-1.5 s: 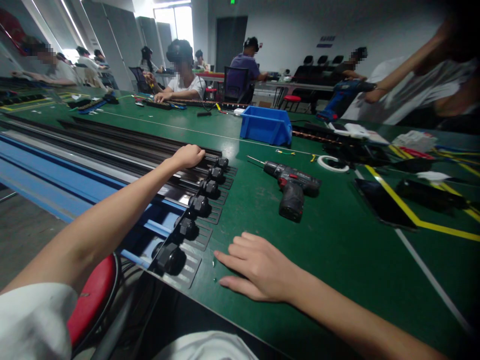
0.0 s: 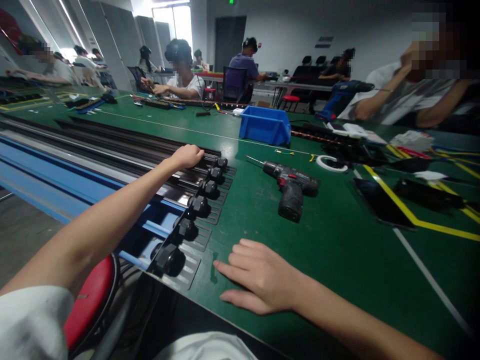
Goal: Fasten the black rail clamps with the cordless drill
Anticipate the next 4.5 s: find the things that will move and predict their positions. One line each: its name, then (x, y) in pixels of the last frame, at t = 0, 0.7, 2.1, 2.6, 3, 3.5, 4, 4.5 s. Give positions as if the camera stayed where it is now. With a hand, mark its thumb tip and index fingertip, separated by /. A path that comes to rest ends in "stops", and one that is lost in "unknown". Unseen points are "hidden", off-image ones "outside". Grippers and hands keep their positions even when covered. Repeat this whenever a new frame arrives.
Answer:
right hand: (225, 300)/(218, 270) (227, 325)/(218, 293) (219, 312)/(217, 284) (219, 351)/(209, 312) (218, 314)/(213, 282) (217, 328)/(208, 293) (217, 331)/(207, 292) (214, 330)/(205, 289)

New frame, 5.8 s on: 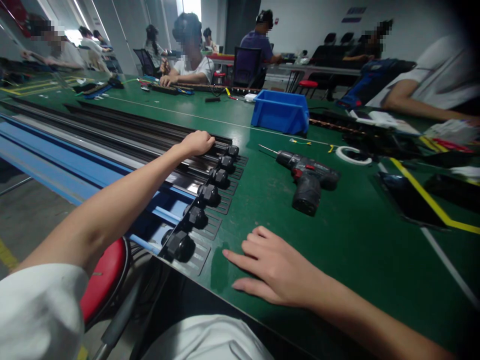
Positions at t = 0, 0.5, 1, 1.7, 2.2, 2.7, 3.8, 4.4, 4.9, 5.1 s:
left hand: (214, 139)/(207, 147) (214, 139)/(207, 147) (215, 139)/(208, 148) (217, 138)/(208, 150) (217, 138)/(208, 149) (217, 138)/(208, 149) (204, 137)/(199, 144) stops
right hand: (237, 289)/(226, 258) (241, 284)/(233, 256) (244, 261)/(236, 244) (253, 228)/(250, 209) (257, 227)/(252, 212) (272, 204)/(272, 196) (151, 290)/(141, 247) (146, 269)/(139, 238) (139, 279)/(139, 235) (140, 265)/(140, 235)

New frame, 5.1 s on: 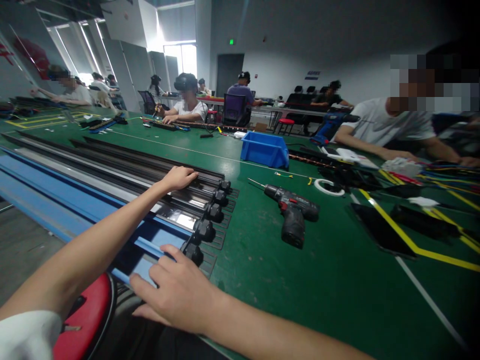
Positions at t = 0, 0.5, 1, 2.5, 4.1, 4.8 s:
black end clamp with round knob: hidden hidden hidden (317, 185) (334, 163) (255, 200)
right hand: (134, 315)/(135, 279) (133, 324)/(136, 290) (223, 219)/(224, 205) (313, 184)/(322, 177) (326, 156)/(334, 143) (251, 208)/(248, 192)

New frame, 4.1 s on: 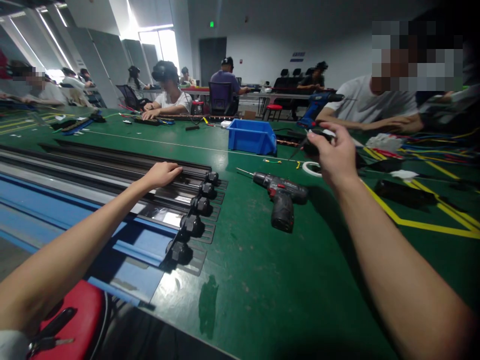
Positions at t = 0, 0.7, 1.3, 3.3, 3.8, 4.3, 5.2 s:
black end clamp with round knob: (319, 143) (243, 189) (245, 189) (249, 191) stops
long blue rail: (19, 238) (19, 238) (19, 238) outside (84, 116) (127, 137) (129, 147)
right hand: (310, 136)/(317, 122) (239, 198)/(236, 181) (239, 197)/(237, 180) (74, 351)/(88, 328) (195, 151)/(199, 145) (211, 157)/(213, 155) (229, 167)/(230, 172)

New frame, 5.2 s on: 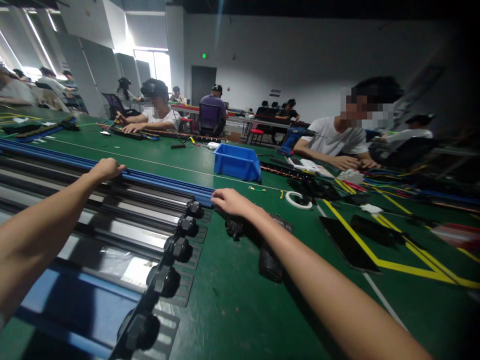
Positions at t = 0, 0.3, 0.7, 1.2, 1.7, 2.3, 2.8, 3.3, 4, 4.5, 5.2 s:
long blue rail: (96, 166) (93, 165) (91, 168) (90, 168) (85, 168) stops
left hand: (128, 169)/(118, 173) (138, 169)/(126, 178) (149, 178)/(138, 188) (147, 177)/(135, 184) (145, 177)/(137, 183) (145, 177)/(139, 181) stops
right hand: (212, 198)/(213, 204) (206, 199)/(209, 205) (207, 202)/(201, 198) (206, 204)/(199, 196) (156, 282)/(160, 267) (152, 300)/(162, 267) (153, 301)/(163, 268) (152, 302)/(164, 268) (152, 301)/(163, 268) (182, 258)/(185, 240) (180, 259)/(182, 241)

